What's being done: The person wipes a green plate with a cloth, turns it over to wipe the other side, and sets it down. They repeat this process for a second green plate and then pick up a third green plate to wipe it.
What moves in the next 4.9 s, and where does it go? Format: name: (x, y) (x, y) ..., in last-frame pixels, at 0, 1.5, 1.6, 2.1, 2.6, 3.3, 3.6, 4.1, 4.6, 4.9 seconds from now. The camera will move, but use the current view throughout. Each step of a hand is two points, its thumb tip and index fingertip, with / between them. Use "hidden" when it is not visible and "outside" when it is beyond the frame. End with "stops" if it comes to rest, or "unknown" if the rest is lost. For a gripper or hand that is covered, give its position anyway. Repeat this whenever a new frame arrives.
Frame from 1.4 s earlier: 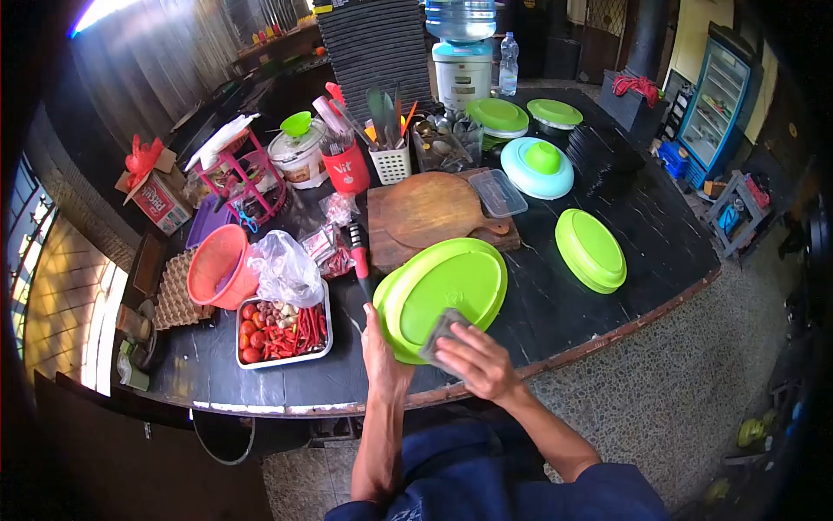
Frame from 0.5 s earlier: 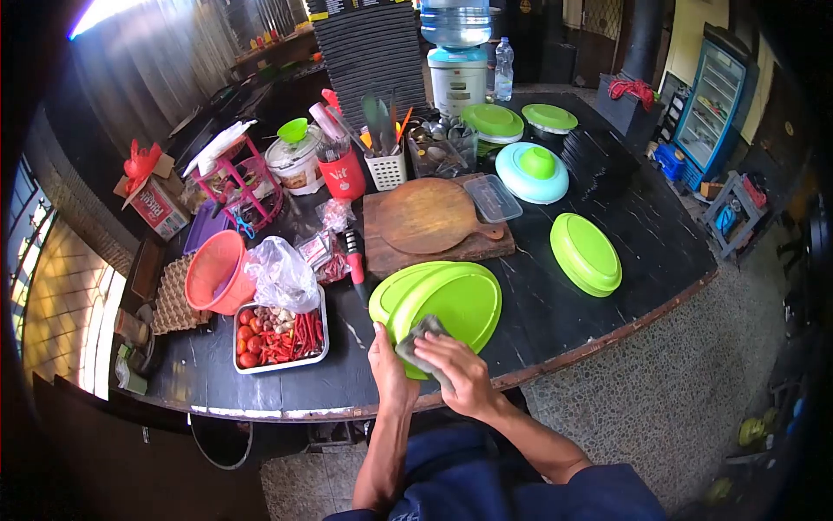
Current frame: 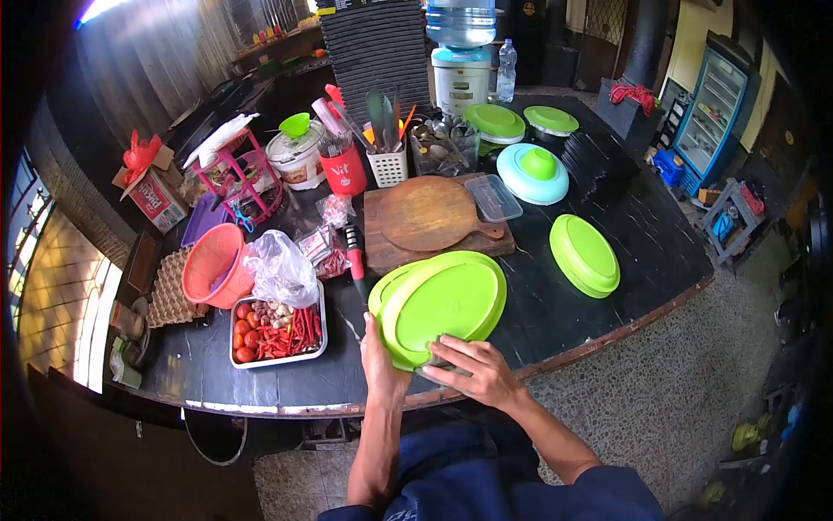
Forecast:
gray cloth: (435, 357) (489, 292) (466, 300) (418, 343) (503, 296) (411, 332) (432, 341) (503, 272) (434, 340) (415, 349)
green oval plate: (442, 307) (450, 327) (451, 330) (443, 307) (440, 318) (452, 306) (441, 301) (445, 310) (425, 296) (459, 312)
left hand: (367, 315)/(395, 302) (388, 322)/(413, 314) (394, 320)/(419, 314) (372, 313)/(397, 304) (367, 318)/(393, 307) (381, 316)/(407, 309) (369, 316)/(396, 302) (372, 321)/(395, 308) (357, 322)/(382, 306) (384, 327)/(411, 320)
right hand: (452, 369)/(431, 363) (490, 294)/(487, 275) (470, 304)/(463, 285) (425, 373)/(408, 359) (507, 300)/(509, 282) (416, 360)/(399, 343) (438, 368)/(423, 356) (514, 285)/(512, 259) (442, 364)/(428, 346) (419, 347)/(410, 329)

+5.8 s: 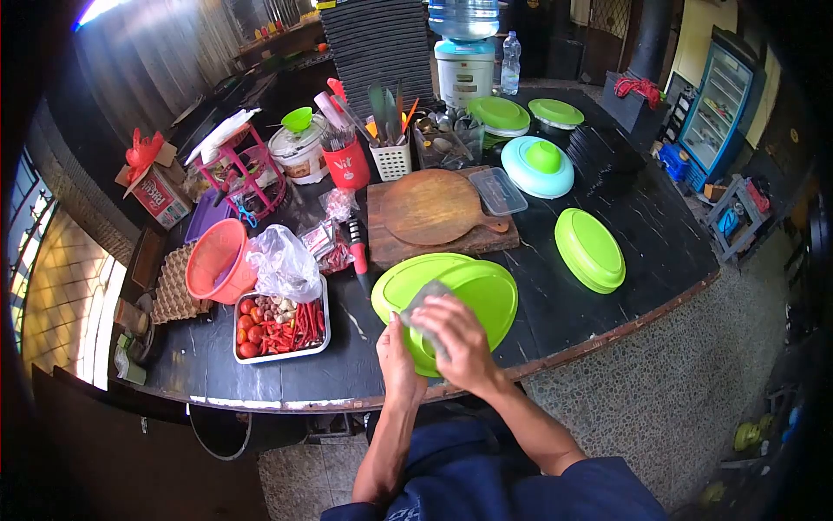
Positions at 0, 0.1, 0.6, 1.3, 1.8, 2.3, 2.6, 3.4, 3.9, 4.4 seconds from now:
gray cloth: (426, 306) (409, 332) (479, 299) (418, 329) (518, 300) (594, 331) (628, 321) (638, 306) (586, 364) (529, 313)
green oval plate: (466, 313) (452, 297) (440, 305) (440, 300) (468, 315) (532, 302) (583, 277) (594, 246) stops
left hand: (390, 316)/(414, 309) (376, 314)/(402, 306) (368, 312)/(396, 299) (367, 315)/(393, 303) (400, 301)/(421, 293) (492, 260)/(508, 259) (559, 240)/(565, 239) (589, 237)/(580, 217) (586, 265)/(579, 251) (395, 294)/(364, 287)
right hand: (433, 330)/(421, 316) (417, 359)/(402, 345) (499, 316)/(481, 306) (435, 356)/(416, 335) (533, 314)/(526, 298) (589, 325)/(589, 314) (625, 313)/(627, 305) (638, 303)/(647, 305) (587, 360)/(593, 357) (529, 312)/(536, 305)

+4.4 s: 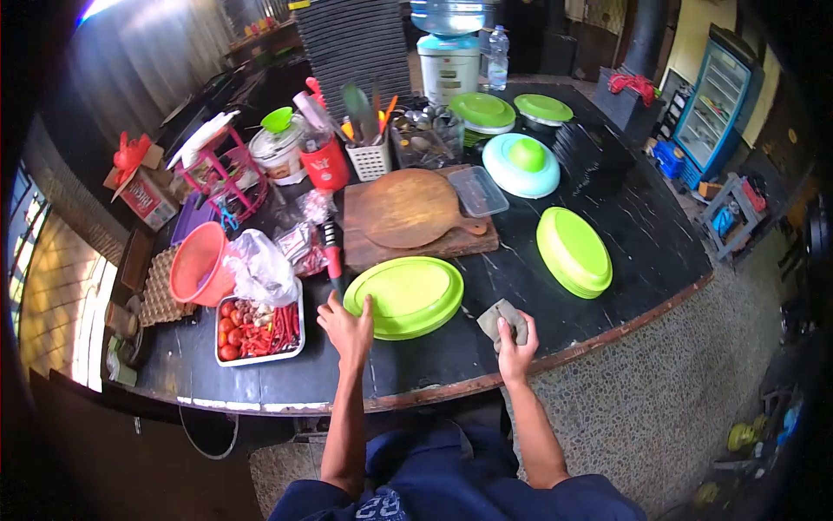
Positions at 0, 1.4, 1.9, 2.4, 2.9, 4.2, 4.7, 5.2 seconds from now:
gray cloth: (502, 322) (468, 273) (474, 273) (392, 304) (451, 320) (502, 271) (397, 293) (427, 323)
green oval plate: (404, 293) (399, 290) (421, 295) (456, 305) (428, 286) (423, 303) (456, 307) (416, 284)
left hand: (365, 300)/(334, 293) (337, 296)/(339, 289) (349, 293)/(372, 281) (366, 299)/(387, 289) (336, 304)/(361, 285) (342, 302)/(366, 291) (369, 303)/(390, 292) (331, 305)/(358, 288)
right hand: (502, 321)/(510, 313) (466, 266)/(473, 264) (474, 275)/(477, 258) (398, 317)/(387, 299) (458, 336)/(445, 327) (505, 278)/(510, 259) (406, 314)/(390, 294) (440, 338)/(426, 327)

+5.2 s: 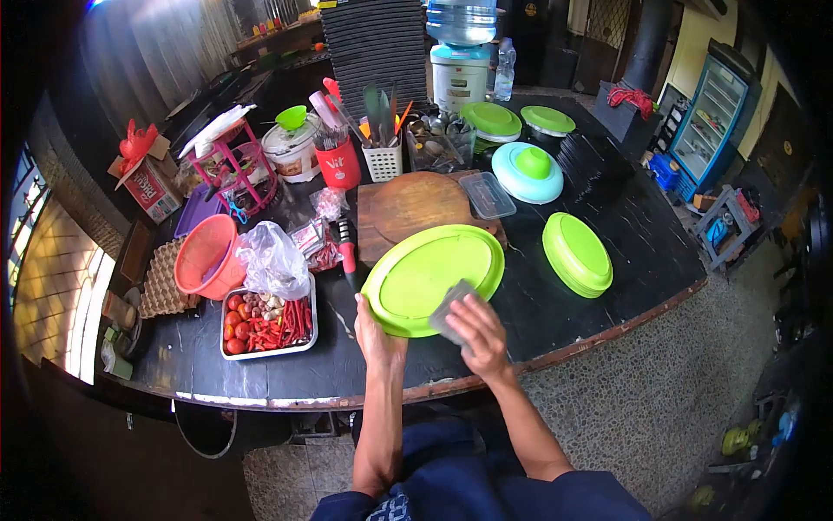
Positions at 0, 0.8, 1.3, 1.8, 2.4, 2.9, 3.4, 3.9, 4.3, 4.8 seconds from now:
gray cloth: (452, 311) (410, 325) (508, 266) (430, 324) (459, 270) (438, 322) (515, 284) (570, 341) (608, 344) (633, 284)
green oval plate: (433, 279) (446, 282) (447, 293) (430, 284) (455, 307) (445, 285) (453, 293) (511, 291) (552, 318) (587, 257)
left hand: (356, 294)/(381, 279) (369, 294)/(396, 285) (378, 293)/(398, 281) (356, 295)/(380, 284) (396, 288)/(416, 279) (366, 295)/(390, 280) (378, 295)/(398, 281) (452, 255)/(469, 260) (528, 259)/(538, 269) (589, 251)/(559, 234)
right hand: (462, 327)/(452, 314) (425, 343)/(411, 326) (515, 271)/(516, 254) (447, 338)/(429, 325) (473, 283)/(466, 263) (442, 343)/(433, 332) (522, 304)/(521, 281) (579, 343)/(581, 337) (603, 341)/(603, 333) (629, 278)/(630, 275)

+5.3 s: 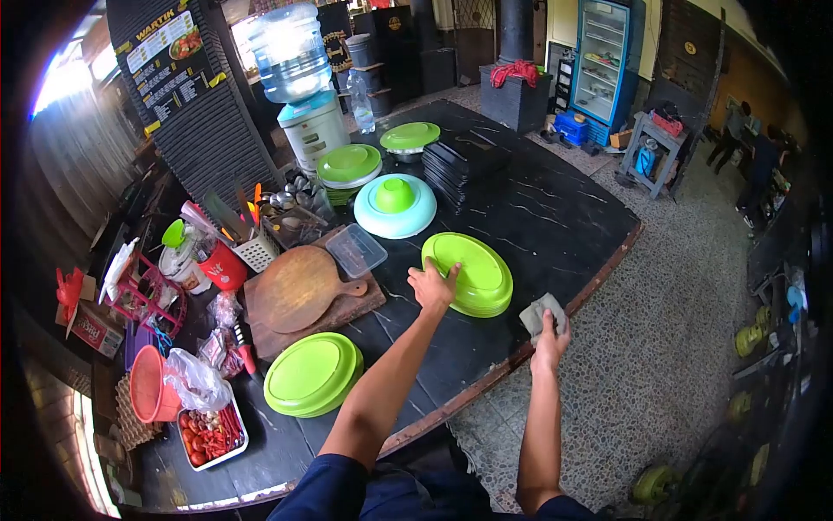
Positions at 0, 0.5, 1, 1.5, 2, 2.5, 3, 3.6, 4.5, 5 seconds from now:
gray cloth: (541, 315) (460, 342) (352, 347) (367, 336) (267, 387) (294, 416) (355, 329) (273, 379) (323, 352) (285, 422)
green oval plate: (311, 371) (311, 371) (337, 355) (361, 355) (381, 351) (342, 337) (358, 333) (392, 347) (365, 346) (347, 342)
left hand: (461, 268)/(428, 261) (313, 344)/(301, 338) (269, 395)/(262, 395) (243, 389)/(260, 378) (254, 389)/(270, 378) (235, 398)/(251, 378) (237, 392)/(255, 379) (264, 388)/(283, 379) (248, 393)/(264, 380) (235, 398)/(251, 385)
right hand: (549, 309)/(555, 304) (464, 336)/(470, 326) (348, 347)/(350, 337) (365, 339)/(373, 323) (279, 389)/(265, 374) (311, 427)/(289, 423) (357, 335)/(358, 315) (293, 388)/(269, 374) (340, 357)/(324, 339) (312, 432)/(280, 426)

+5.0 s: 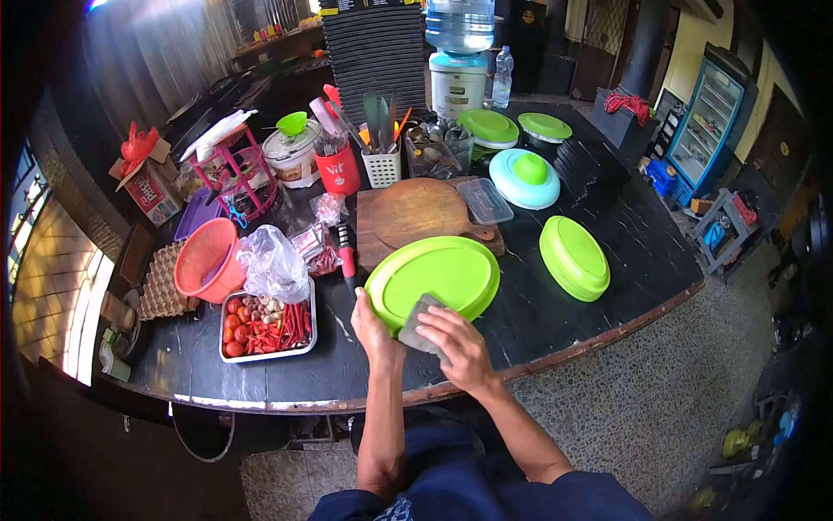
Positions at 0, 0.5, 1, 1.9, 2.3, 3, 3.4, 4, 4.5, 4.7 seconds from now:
gray cloth: (422, 324) (509, 257) (419, 318) (424, 307) (483, 304) (418, 321) (524, 302) (593, 353) (606, 311) (602, 315)
green oval plate: (432, 284) (450, 297) (426, 290) (463, 299) (442, 287) (444, 285) (438, 302) (540, 314) (592, 258) (583, 249)
left hand: (358, 289)/(381, 280) (382, 284)/(401, 278) (359, 288)/(381, 284) (395, 291)/(419, 287) (364, 291)/(387, 278) (367, 291)/(392, 284) (359, 284)/(383, 280) (490, 270)/(501, 274) (587, 263)/(562, 243) (577, 252)/(557, 245)
right hand: (440, 344)/(422, 326) (512, 267)/(515, 256) (439, 333)/(420, 317) (436, 317)/(426, 301) (495, 310)/(494, 293) (435, 334)/(423, 315) (528, 303)/(527, 292) (588, 337)/(582, 329) (606, 291)/(606, 290) (601, 310)/(601, 307)

